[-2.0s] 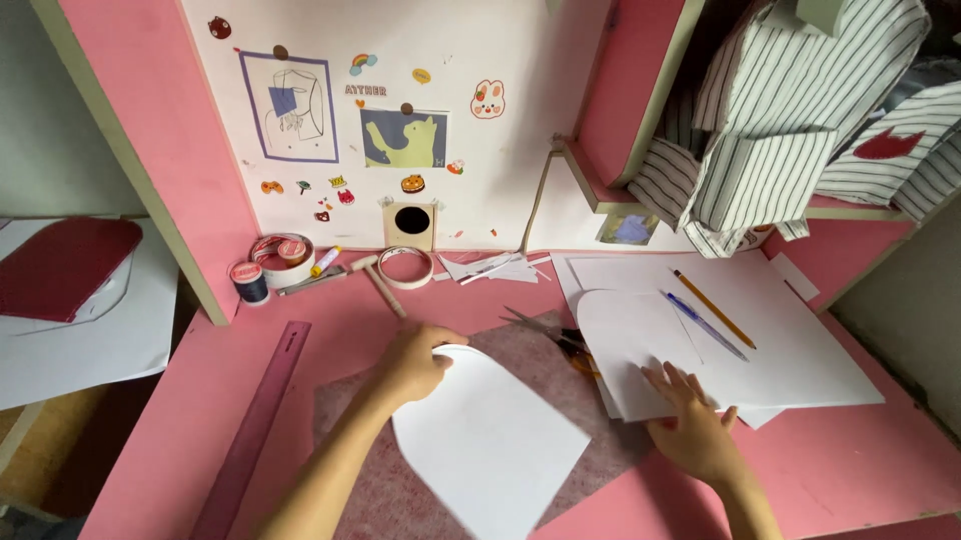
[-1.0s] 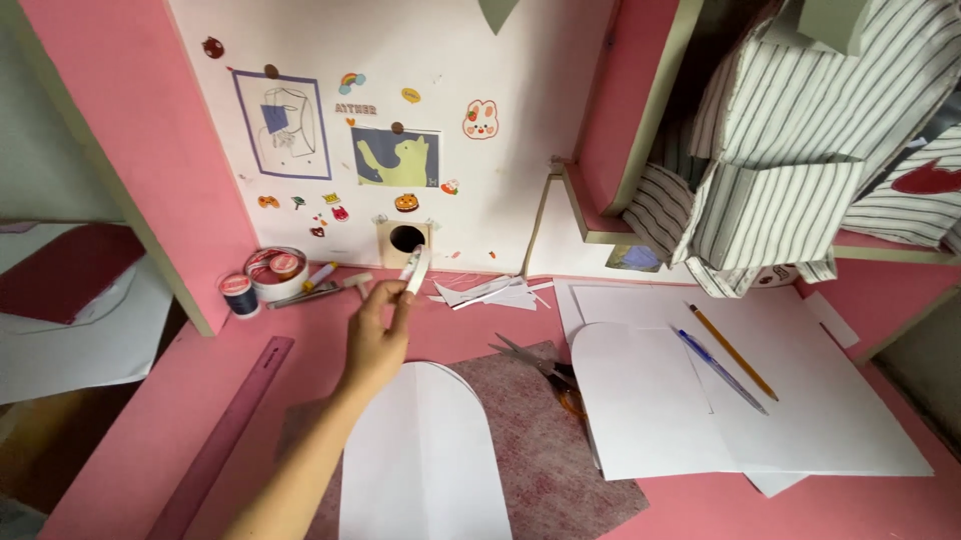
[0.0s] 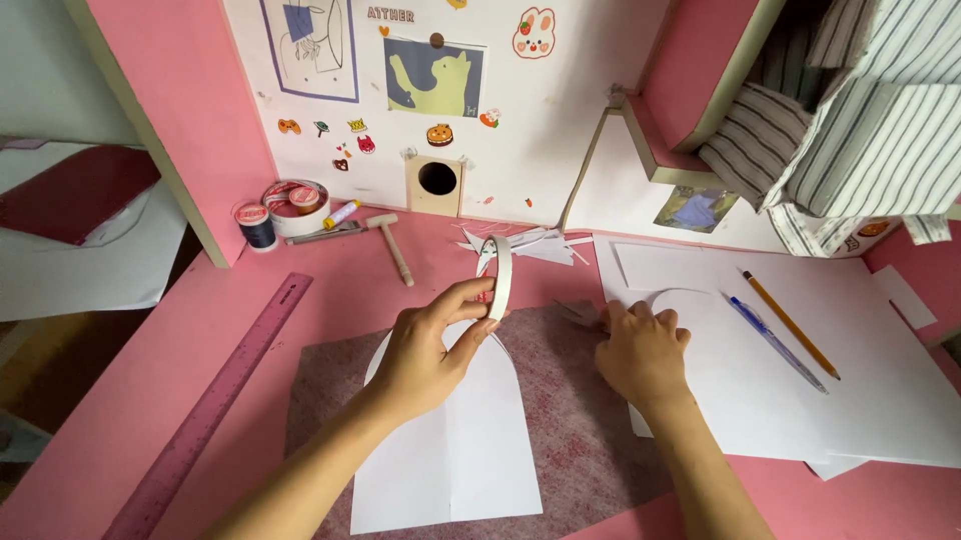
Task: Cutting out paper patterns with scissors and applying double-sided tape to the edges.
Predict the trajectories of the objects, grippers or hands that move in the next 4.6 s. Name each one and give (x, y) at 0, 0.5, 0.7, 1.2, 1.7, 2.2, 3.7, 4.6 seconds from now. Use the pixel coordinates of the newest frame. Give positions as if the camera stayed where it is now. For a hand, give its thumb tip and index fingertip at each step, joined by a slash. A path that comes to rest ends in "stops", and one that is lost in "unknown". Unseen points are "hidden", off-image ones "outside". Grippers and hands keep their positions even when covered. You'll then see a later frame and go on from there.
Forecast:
white double-sided tape roll: (494, 278) (484, 316) (489, 336) (511, 347) (540, 331) (552, 335) (447, 279) (479, 320)
orange-handled scissors: (589, 318) (581, 299) (585, 332) (578, 339) (593, 339) (608, 351) (563, 325) (656, 343)
left hand: (488, 322)/(497, 286) (472, 304)/(481, 302) (489, 309)/(496, 306) (484, 309)/(503, 310) (483, 310)/(492, 292) (475, 300)/(475, 294) (441, 280)/(432, 253) (475, 350)/(485, 291)
right hand: (616, 347)/(610, 325) (578, 318)/(579, 290) (534, 333)/(547, 298) (532, 321)/(533, 331) (567, 299)/(557, 322) (574, 305)/(570, 333) (561, 301)/(531, 290) (621, 369)/(660, 356)

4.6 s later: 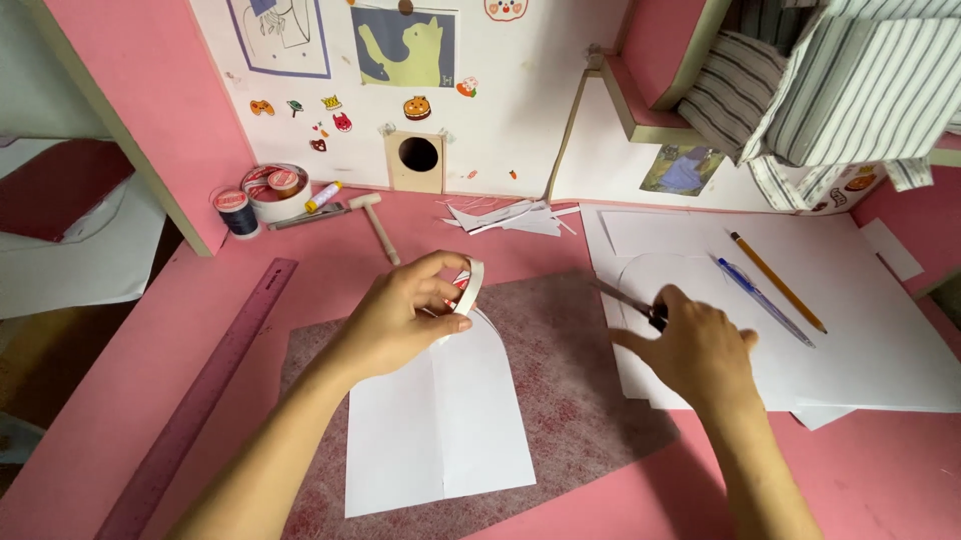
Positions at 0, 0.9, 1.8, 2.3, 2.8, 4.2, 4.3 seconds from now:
white double-sided tape roll: (463, 293) (513, 323) (448, 341) (432, 324) (434, 366) (446, 367) (444, 367)
orange-handled scissors: (646, 309) (753, 331) (605, 358) (670, 344) (799, 352) stops
arch-shaped white paper pattern: (688, 307) (691, 332) (544, 379) stops
left hand: (463, 324)/(470, 265) (480, 307)/(478, 273) (416, 330)/(422, 289) (408, 325)/(404, 274) (410, 353)/(403, 322) (410, 368)/(405, 346) (409, 368)/(405, 345)
right hand: (611, 337)/(650, 322) (720, 337)/(777, 350) (555, 380)/(605, 351) (659, 343)/(674, 332) (642, 369)/(619, 342) (786, 392)/(745, 345) (792, 396)/(755, 355)

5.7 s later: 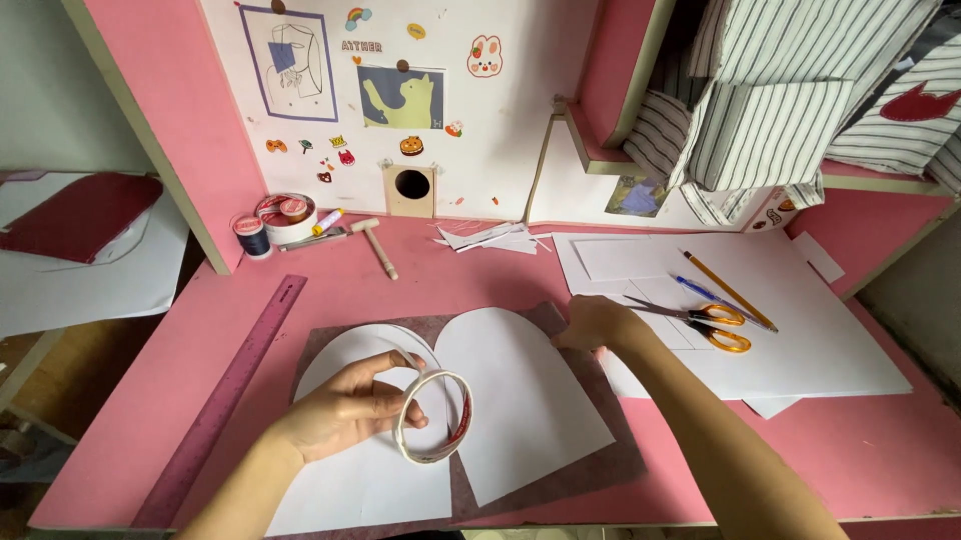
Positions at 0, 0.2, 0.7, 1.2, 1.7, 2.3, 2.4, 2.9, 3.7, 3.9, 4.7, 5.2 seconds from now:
white double-sided tape roll: (434, 417) (430, 416) (464, 384) (464, 395) (474, 396) (467, 373) (453, 369) (508, 408) (524, 449) (520, 448) (518, 460) (516, 462)
arch-shaped white paper pattern: (365, 442) (364, 449) (408, 424) stops
arch-shaped white paper pattern: (521, 405) (514, 402) (535, 396) (568, 408) (568, 412) (571, 413) (569, 414) (564, 425) stops
mottled maroon fabric sheet: (456, 468) (452, 466) (487, 428) stops
left hand: (404, 405)/(427, 371) (401, 406)/(425, 369) (438, 374)/(453, 346) (438, 386)/(456, 354) (451, 386)/(469, 352) (432, 368)/(452, 328) (416, 364)/(436, 321) (485, 407)/(477, 361) (405, 466)/(408, 448) (395, 461)/(394, 466) (326, 497)/(323, 510) (321, 495)/(315, 511)
right hand: (555, 344)/(579, 341) (558, 335)/(577, 347) (528, 404)/(518, 347) (532, 439)/(529, 377) (536, 442)/(532, 379) (536, 442)/(531, 380) (534, 441)/(529, 379) (483, 456)/(485, 423) (533, 506)/(504, 487) (524, 501)/(500, 487) (507, 508)/(489, 479) (499, 508)/(487, 489)

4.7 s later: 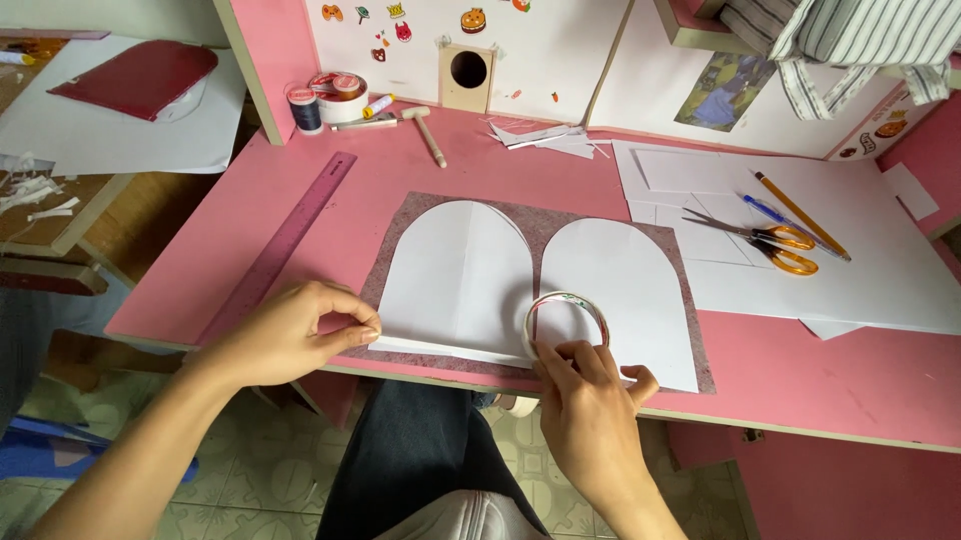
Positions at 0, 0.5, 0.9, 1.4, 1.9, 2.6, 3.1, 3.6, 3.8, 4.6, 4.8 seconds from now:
white double-sided tape roll: (566, 328) (563, 333) (565, 333) (654, 171) (618, 106) (572, 141) (567, 160) (564, 164) (572, 170) (562, 179) (561, 182)
left hand: (379, 334)/(375, 348) (373, 336)/(366, 350) (373, 334)/(372, 345) (471, 127)/(461, 130) (559, 237)/(562, 180) (573, 164)/(571, 108) (549, 157)/(553, 128) (550, 154)/(555, 130) (567, 175)/(576, 137) (573, 186)/(572, 135) (569, 185)/(573, 136)
right hand: (548, 375)/(533, 348) (540, 375)/(529, 358) (539, 374)/(533, 360) (625, 223)/(614, 207) (621, 146)/(620, 127) (572, 165)/(558, 160) (575, 177)/(561, 169) (570, 192)/(562, 179) (575, 188)/(565, 176) (818, 262)/(759, 232) (804, 273)/(759, 236)

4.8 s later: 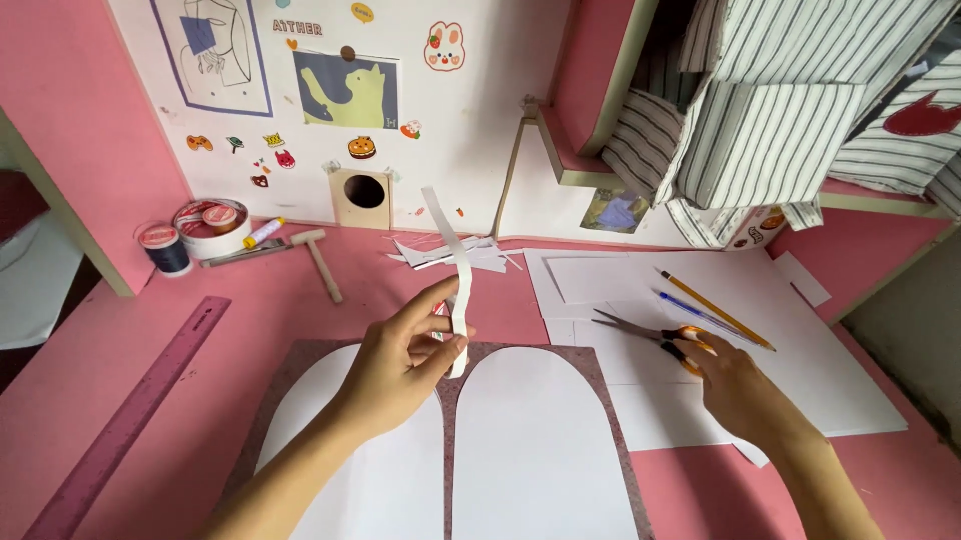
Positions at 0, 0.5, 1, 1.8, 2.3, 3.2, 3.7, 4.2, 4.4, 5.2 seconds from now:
white double-sided tape roll: (453, 336) (448, 345) (433, 364) (429, 389) (430, 388) (541, 313) (606, 319) (634, 329) stops
orange-handled scissors: (667, 339) (647, 338) (555, 340) (531, 367) (526, 366) (604, 296) (657, 287) (563, 310) (545, 316) (553, 285)
strip of white tape: hidden hidden hidden hidden (473, 277) (393, 236) (427, 264) (478, 274) (499, 307) (488, 296)
left hand: (463, 340)/(463, 282) (461, 339)/(466, 283) (453, 353)/(465, 280) (451, 373)/(478, 302) (450, 378)/(471, 288) (432, 323)/(399, 252) (433, 342)/(425, 266) (474, 390)/(483, 306) (490, 410)/(498, 319) (410, 312)/(419, 326)
right hand: (725, 380)/(676, 341) (680, 362)/(662, 330) (576, 376)/(552, 331) (542, 398)/(517, 359) (536, 395)/(516, 355) (564, 324)/(576, 298) (630, 301)/(667, 284) (550, 325)/(544, 305) (519, 347)/(522, 316) (523, 306)/(522, 283)

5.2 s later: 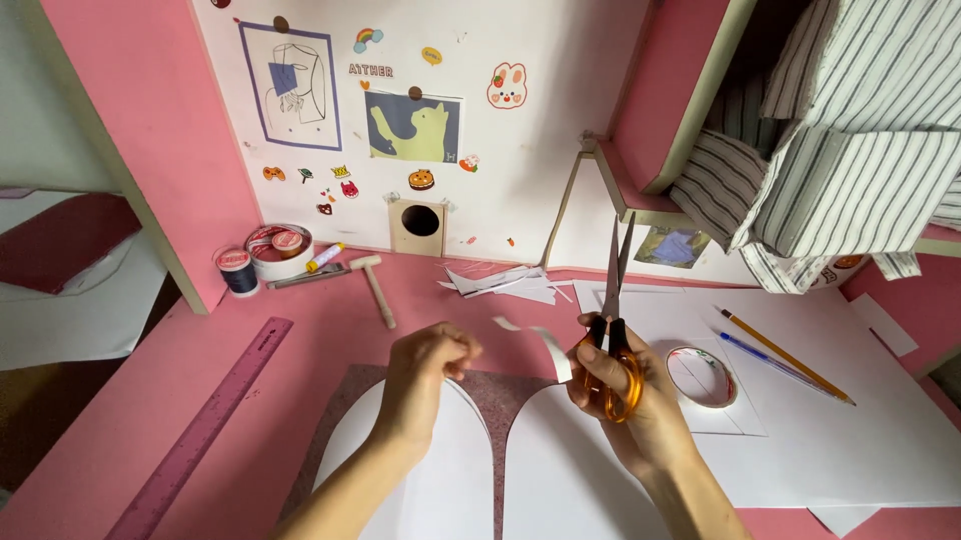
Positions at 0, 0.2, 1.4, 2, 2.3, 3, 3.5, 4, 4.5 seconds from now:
orange-handled scissors: (611, 330) (582, 351) (556, 363) (512, 412) stops
strip of white tape: (544, 339) (528, 371) (451, 290) (449, 291) (451, 286) (430, 263) (446, 289) (456, 294) (456, 293)
left hand: (465, 352)/(473, 366) (513, 358)/(523, 370) (466, 331)/(469, 321) (455, 320)/(456, 312) (453, 318)/(453, 308) (447, 315)/(453, 302) (463, 329)/(456, 307) (467, 331)/(461, 309) (471, 334)/(466, 320)
right hand: (581, 353)/(578, 327) (547, 380)/(551, 345) (534, 388)/(527, 349) (492, 442)/(477, 379) (487, 443)/(474, 386) (493, 435)/(482, 382) stops

